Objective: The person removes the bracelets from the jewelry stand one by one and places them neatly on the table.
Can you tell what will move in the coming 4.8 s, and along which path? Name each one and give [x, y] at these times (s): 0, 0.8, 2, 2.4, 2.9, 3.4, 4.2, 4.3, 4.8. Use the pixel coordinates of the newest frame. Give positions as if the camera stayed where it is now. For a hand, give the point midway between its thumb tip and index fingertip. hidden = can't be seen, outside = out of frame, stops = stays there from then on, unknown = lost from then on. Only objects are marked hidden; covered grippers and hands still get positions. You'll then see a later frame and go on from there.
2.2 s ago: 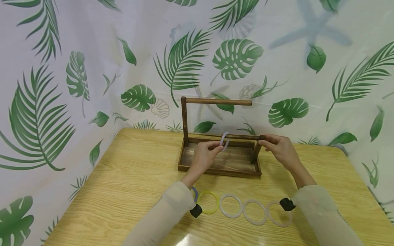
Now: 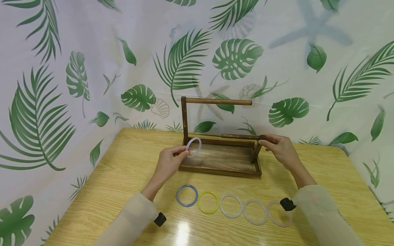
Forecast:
pale lavender bangle: [193, 147] [183, 154] [169, 168] [168, 173] [167, 179] [167, 184] [167, 188] stops
left hand: [196, 148] [187, 154] [173, 166] [172, 170] [172, 175] [172, 179] [169, 182] stops

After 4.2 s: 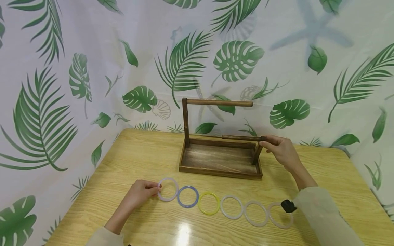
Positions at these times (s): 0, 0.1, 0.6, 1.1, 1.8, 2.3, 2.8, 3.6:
left hand: [170, 183] [170, 183] [169, 183] [169, 183] [168, 182] [168, 176] [168, 170] unknown

